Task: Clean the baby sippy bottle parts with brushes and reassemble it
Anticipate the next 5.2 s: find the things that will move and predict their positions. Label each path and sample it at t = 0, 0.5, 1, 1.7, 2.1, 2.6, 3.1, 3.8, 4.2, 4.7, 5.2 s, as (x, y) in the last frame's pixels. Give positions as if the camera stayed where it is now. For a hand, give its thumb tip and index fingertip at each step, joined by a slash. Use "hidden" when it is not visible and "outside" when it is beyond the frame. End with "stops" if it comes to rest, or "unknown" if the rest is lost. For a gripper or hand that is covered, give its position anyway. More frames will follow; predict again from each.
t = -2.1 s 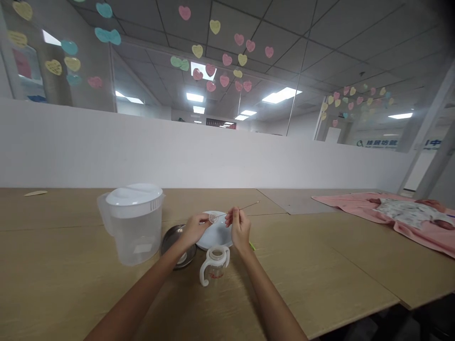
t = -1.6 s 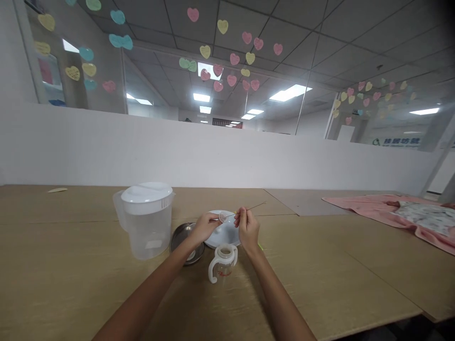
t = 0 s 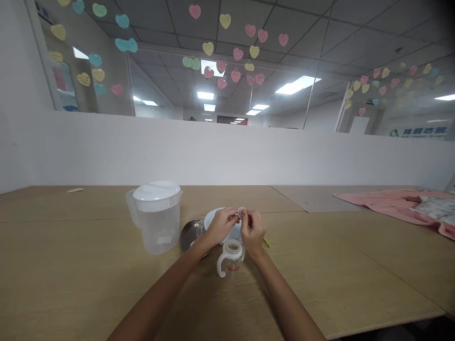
clear straw insert with round disc: (242, 212) (245, 213) (230, 208) (229, 214) (228, 221) (230, 233) (244, 207) (232, 219) (234, 248) stops
thin wire straw brush: (255, 214) (263, 213) hidden hidden (223, 227) stops
white screw collar with nipple: (199, 249) (199, 249) (199, 249) (199, 249) (199, 249) (199, 249) (196, 249) (204, 229) (218, 215) (237, 215) (251, 219)
left hand: (242, 215)/(245, 222) (242, 216)/(246, 217) (230, 210)/(231, 213) (233, 221)/(231, 217) (215, 217)/(220, 204) (202, 247)/(207, 234) (195, 248)/(200, 239) (200, 224)/(208, 224) (217, 212)/(221, 210) (230, 216)/(236, 219) (238, 224)/(245, 231)
right hand: (245, 214)/(241, 218) (278, 208)/(273, 216) unknown

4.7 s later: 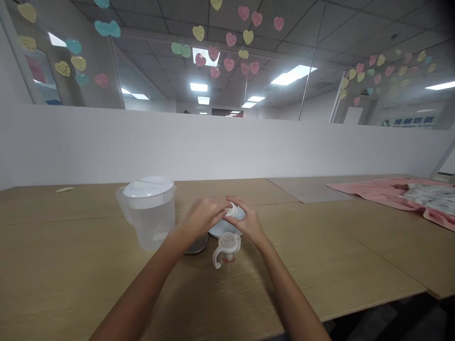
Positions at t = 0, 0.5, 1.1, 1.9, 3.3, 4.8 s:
white screw collar with nipple: (231, 209) (244, 214) (225, 238) stops
left hand: (225, 210)/(231, 213) (232, 218)/(239, 224) (224, 253)/(224, 231) (225, 255)/(222, 231) (225, 256)/(223, 238) (224, 257)/(218, 229)
right hand: (224, 217)/(225, 200) (241, 217)/(240, 205) (221, 244)/(221, 230) (230, 241)/(225, 230) (232, 240)/(234, 218) (226, 240)/(230, 225)

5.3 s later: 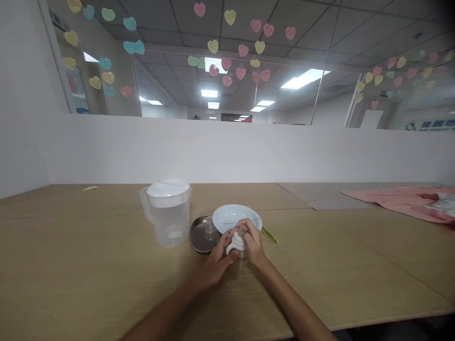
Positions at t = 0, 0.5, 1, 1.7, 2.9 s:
left hand: (238, 250)/(238, 230) (237, 249)/(232, 228) (236, 248)/(231, 226) (238, 251)/(230, 224) (205, 231)/(207, 221)
right hand: (242, 230)/(238, 228) (247, 239)/(250, 226) (247, 237)/(240, 229) (237, 238)/(246, 235) (236, 238)/(243, 232)

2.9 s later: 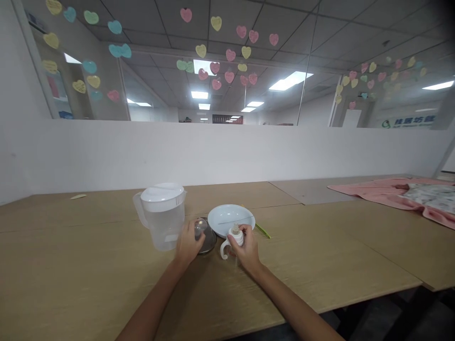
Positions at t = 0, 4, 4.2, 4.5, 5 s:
clear dome bottle cap: (200, 227) (236, 227) stops
left hand: (201, 233)/(202, 223) (236, 240)/(231, 226) (239, 243)/(232, 227) (242, 247)/(234, 232) (238, 247)/(233, 229)

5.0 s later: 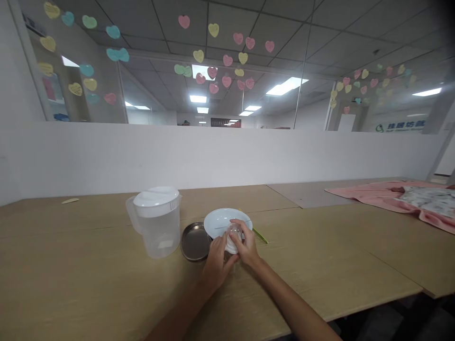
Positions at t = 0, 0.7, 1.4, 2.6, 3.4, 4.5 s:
clear dome bottle cap: (235, 233) (245, 230) (239, 229) (235, 235) (243, 231) hidden
right hand: (231, 234)/(230, 223) (238, 235)/(246, 222) (241, 232)/(233, 225) (229, 243)/(228, 227) (248, 232)/(244, 219) (240, 236)/(231, 234)

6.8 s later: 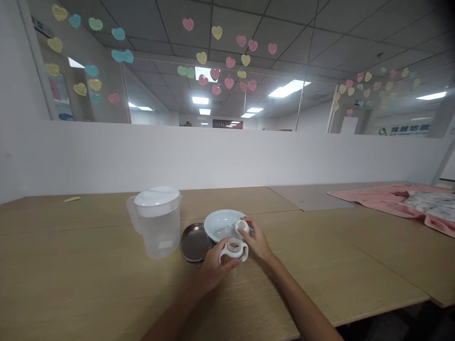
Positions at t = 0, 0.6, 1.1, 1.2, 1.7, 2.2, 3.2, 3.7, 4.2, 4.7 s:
clear pitcher with white lid: (159, 223) (159, 223) (159, 223) (159, 223) (159, 223) (159, 223) (170, 209) (175, 203) (192, 205) (204, 216)
white screw collar with nipple: (242, 227) (251, 225) (252, 227) (251, 228) (252, 236) (247, 228) (235, 234) stops
left hand: (239, 260)/(236, 241) (238, 259)/(225, 228) (236, 258)/(226, 230) (237, 258)/(226, 230) (236, 258)/(226, 230) (200, 233)/(191, 220) unknown
right hand: (241, 230)/(242, 222) (250, 222)/(249, 222) (254, 217)/(251, 223) (254, 217)/(251, 221) (247, 221)/(248, 226) (243, 227)/(244, 223) (243, 229)/(241, 234) (240, 236)/(237, 247) stops

